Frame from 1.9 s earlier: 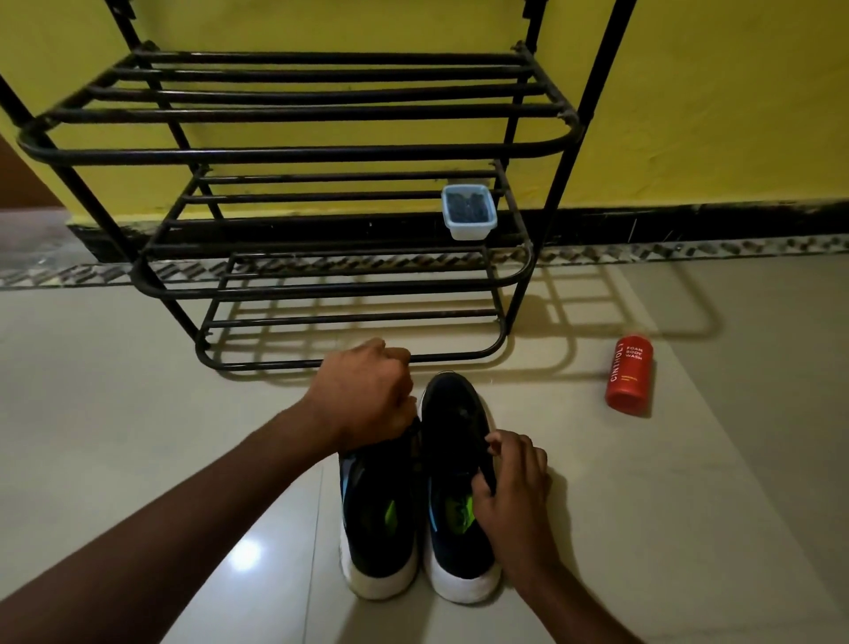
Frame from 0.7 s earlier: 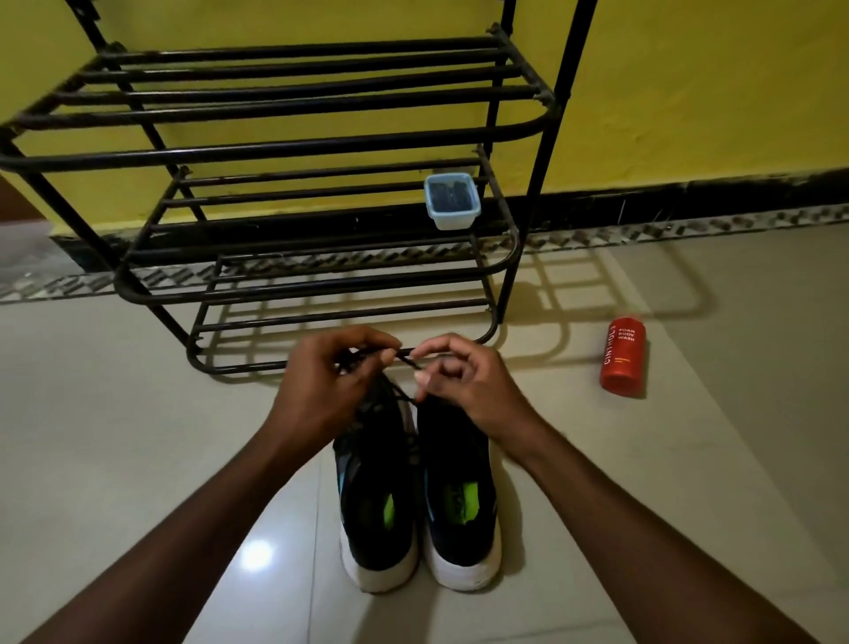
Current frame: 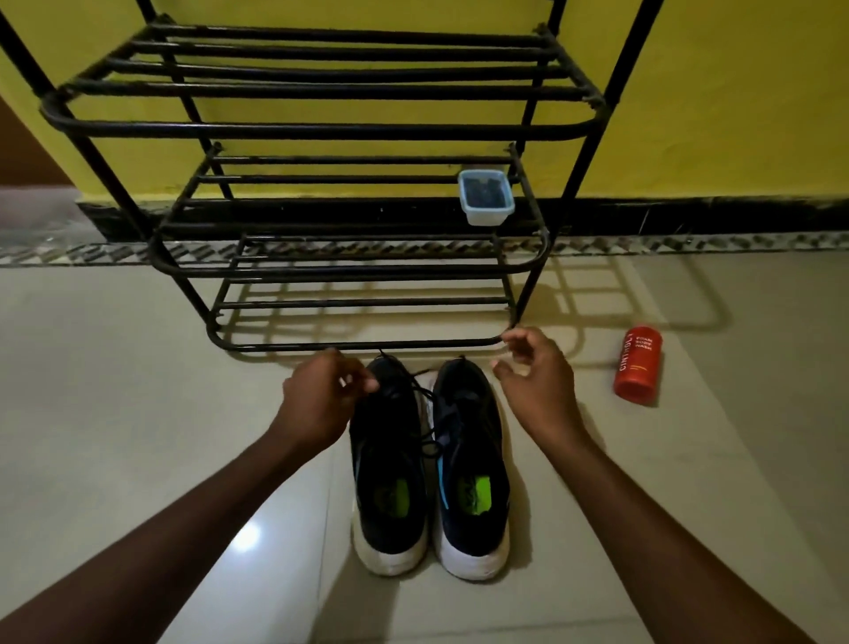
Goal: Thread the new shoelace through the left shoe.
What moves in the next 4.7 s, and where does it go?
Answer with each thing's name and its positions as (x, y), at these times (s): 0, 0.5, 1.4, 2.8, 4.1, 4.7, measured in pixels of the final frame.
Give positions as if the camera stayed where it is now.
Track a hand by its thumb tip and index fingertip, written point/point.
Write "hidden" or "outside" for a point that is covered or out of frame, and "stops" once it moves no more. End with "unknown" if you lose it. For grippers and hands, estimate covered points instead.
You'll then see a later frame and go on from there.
black shoelace: (438, 372) (485, 411) (486, 415) (480, 405) (509, 385) (508, 369)
left hand: (371, 384)/(373, 390) (459, 406)/(472, 398) (471, 411)/(471, 413) (473, 417)/(471, 401) (465, 415)/(457, 399) (485, 346)/(494, 348)
right hand: (491, 361)/(500, 342) (490, 427)/(486, 408) (495, 432)/(494, 411) (486, 416)/(490, 399) (533, 364)/(532, 369) (528, 398)/(512, 388)

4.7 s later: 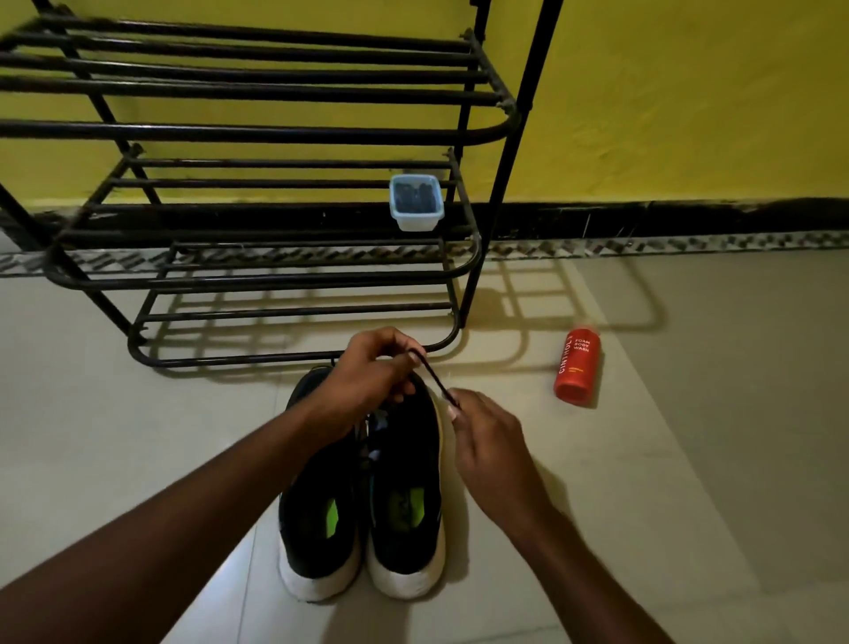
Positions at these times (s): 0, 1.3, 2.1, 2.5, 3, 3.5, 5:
black shoelace: (435, 377) (440, 412) (410, 416) (409, 410) (415, 413) (423, 404) (403, 430)
left hand: (411, 355)/(422, 356) (381, 431)/(386, 435) (377, 431)/(380, 438) (381, 434)/(381, 434) (376, 429)/(382, 433) (367, 412)/(360, 398) (381, 430)/(375, 421)
right hand: (454, 407)/(441, 396) (424, 440)/(427, 433) (425, 423)/(408, 422) (396, 429)/(404, 419) (396, 430)/(410, 429) (397, 459)/(412, 425) (423, 453)/(424, 440)

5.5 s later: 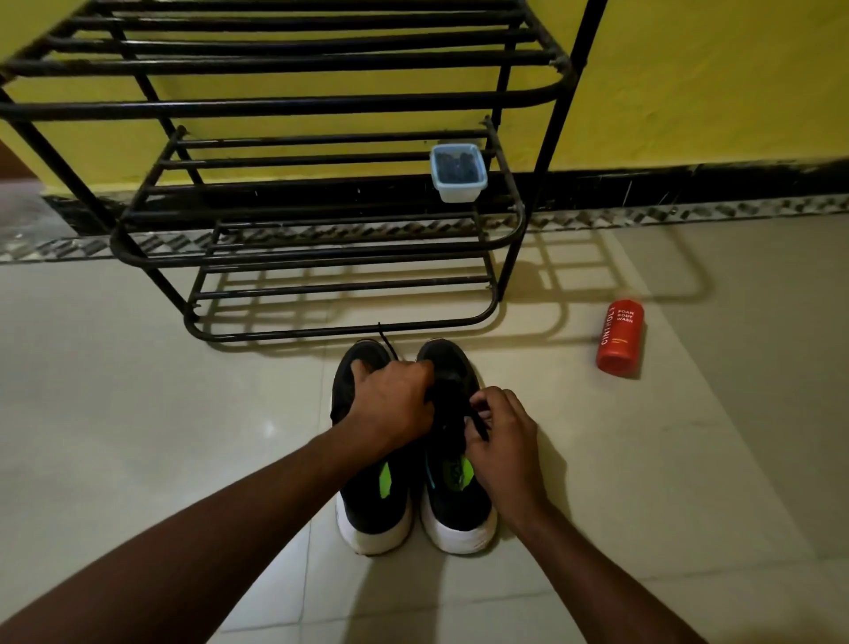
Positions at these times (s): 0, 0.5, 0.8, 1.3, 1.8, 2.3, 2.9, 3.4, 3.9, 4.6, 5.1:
black shoelace: (451, 398) (444, 393) (427, 332) (425, 318) (430, 326) (425, 361) (463, 392) (467, 395) (467, 394) (466, 394) (484, 374)
left hand: (428, 400)/(424, 388) (418, 387)/(416, 380) (447, 351)/(427, 364) (420, 300)/(410, 323) (326, 366)/(338, 371) (412, 369)/(399, 376) (453, 407)/(450, 406) (457, 395)/(457, 398) (460, 394)/(452, 393) (456, 401)/(443, 386) (453, 405)/(428, 373)
right hand: (467, 422)/(469, 404) (466, 420)/(467, 400) (456, 419)/(469, 393) (436, 336)/(442, 315) (484, 311)/(488, 306) (467, 399)/(477, 384) (477, 420)/(479, 404) (476, 419)/(479, 403) (477, 418)/(479, 401) (481, 403)/(480, 394) (509, 372)/(522, 355)

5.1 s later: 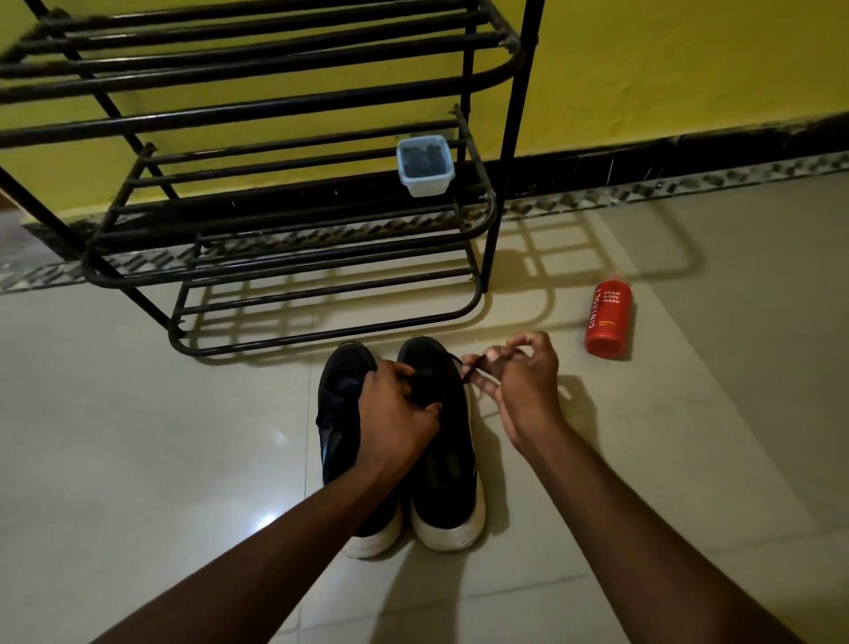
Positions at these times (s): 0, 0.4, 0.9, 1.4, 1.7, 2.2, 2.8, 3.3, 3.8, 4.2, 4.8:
black shoelace: (467, 368) (463, 386) (486, 402) (468, 357) (481, 347) (469, 354) (484, 374) (491, 417) (500, 363) (481, 371) (445, 388)
left hand: (438, 402)/(410, 371) (434, 407)/(418, 370) (427, 406)/(415, 371) (432, 411)/(421, 377) (475, 363)/(470, 340) (432, 323)/(432, 327) (436, 430)/(425, 399) (424, 422)/(420, 428) (418, 420)/(420, 422) (412, 413)/(416, 409) (409, 412)/(411, 411)
right hand: (493, 364)/(503, 346) (465, 411)/(462, 402) (488, 377)/(491, 380) (478, 338)/(484, 346) (501, 322)/(500, 325) (505, 402)/(503, 403) (488, 390)/(495, 389) (492, 436)/(488, 420) (495, 423)/(498, 413) (446, 406)/(452, 396) (431, 412)/(435, 403)

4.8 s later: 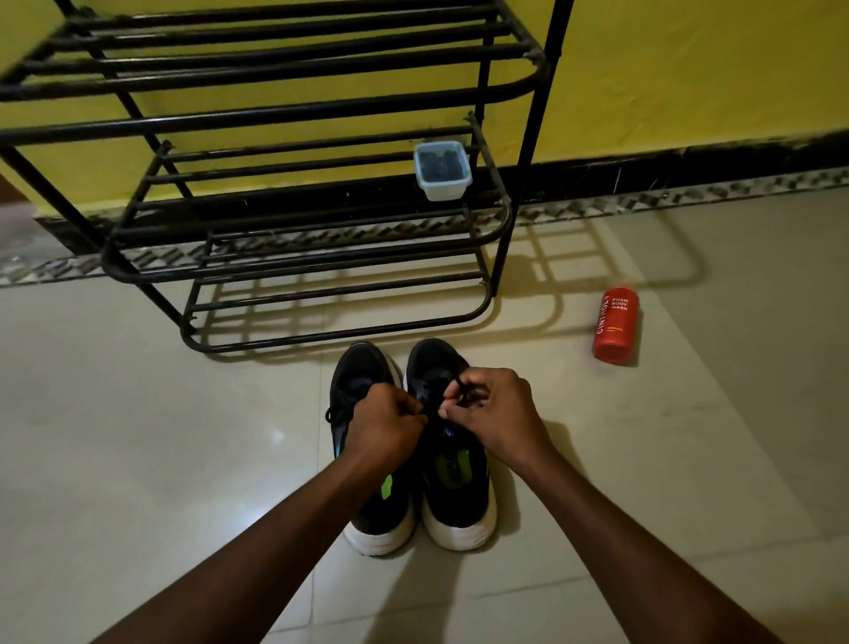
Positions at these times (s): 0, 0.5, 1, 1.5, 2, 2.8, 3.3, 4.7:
black shoelace: (459, 389) (453, 389) (457, 390) (464, 395) (435, 405) (443, 396) (426, 361) (442, 331)
left hand: (422, 413)/(425, 411) (423, 412)/(426, 412) (417, 403)/(428, 412) (419, 407)/(428, 411) (394, 337)/(392, 347) (423, 403)/(421, 388) (437, 361)/(439, 358) (422, 352)/(428, 328)
right hand: (444, 412)/(449, 403) (437, 410)/(444, 401) (434, 408)/(441, 403) (441, 408)/(448, 402) (459, 434)/(469, 403) (473, 431)/(471, 408) (456, 409)/(470, 376) (451, 330)/(451, 340)

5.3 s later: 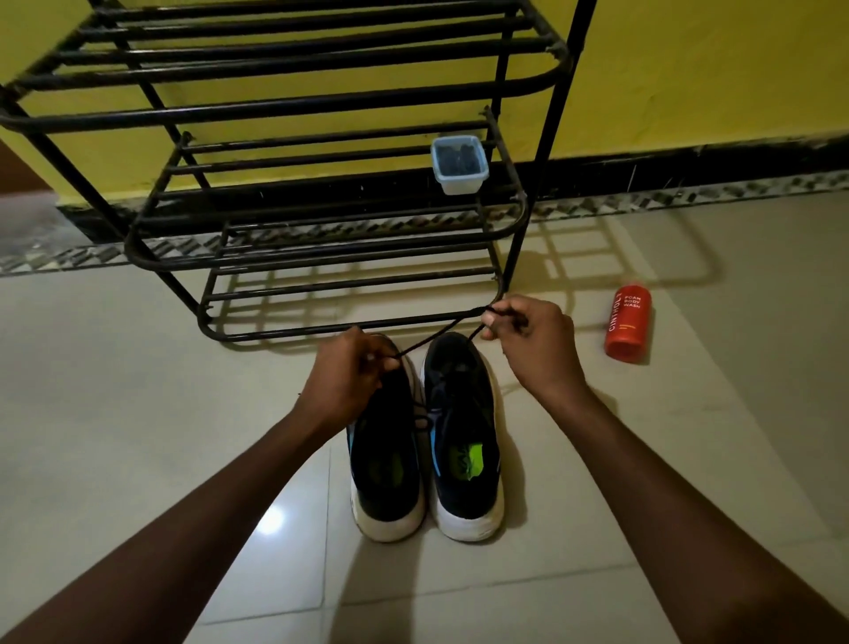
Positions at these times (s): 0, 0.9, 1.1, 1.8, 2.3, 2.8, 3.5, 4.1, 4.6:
black shoelace: (448, 325) (479, 385) (483, 387) (484, 389) (481, 391) (496, 407) (504, 390) (504, 352) (520, 383)
left hand: (391, 361)/(398, 364) (463, 392)/(465, 391) (466, 393)/(470, 396) (472, 400)/(479, 396) (471, 402)/(468, 383) (471, 408)/(443, 370) (470, 410)/(446, 381) (479, 339)/(482, 340) (465, 427)/(454, 397)
right hand: (487, 314)/(487, 314) (486, 406)/(494, 395) (486, 405)/(494, 394) (488, 403)/(497, 397) (490, 401)/(501, 390) (508, 409)/(506, 411) (498, 385)/(493, 387) (533, 377)/(525, 384) (521, 394)/(517, 406)

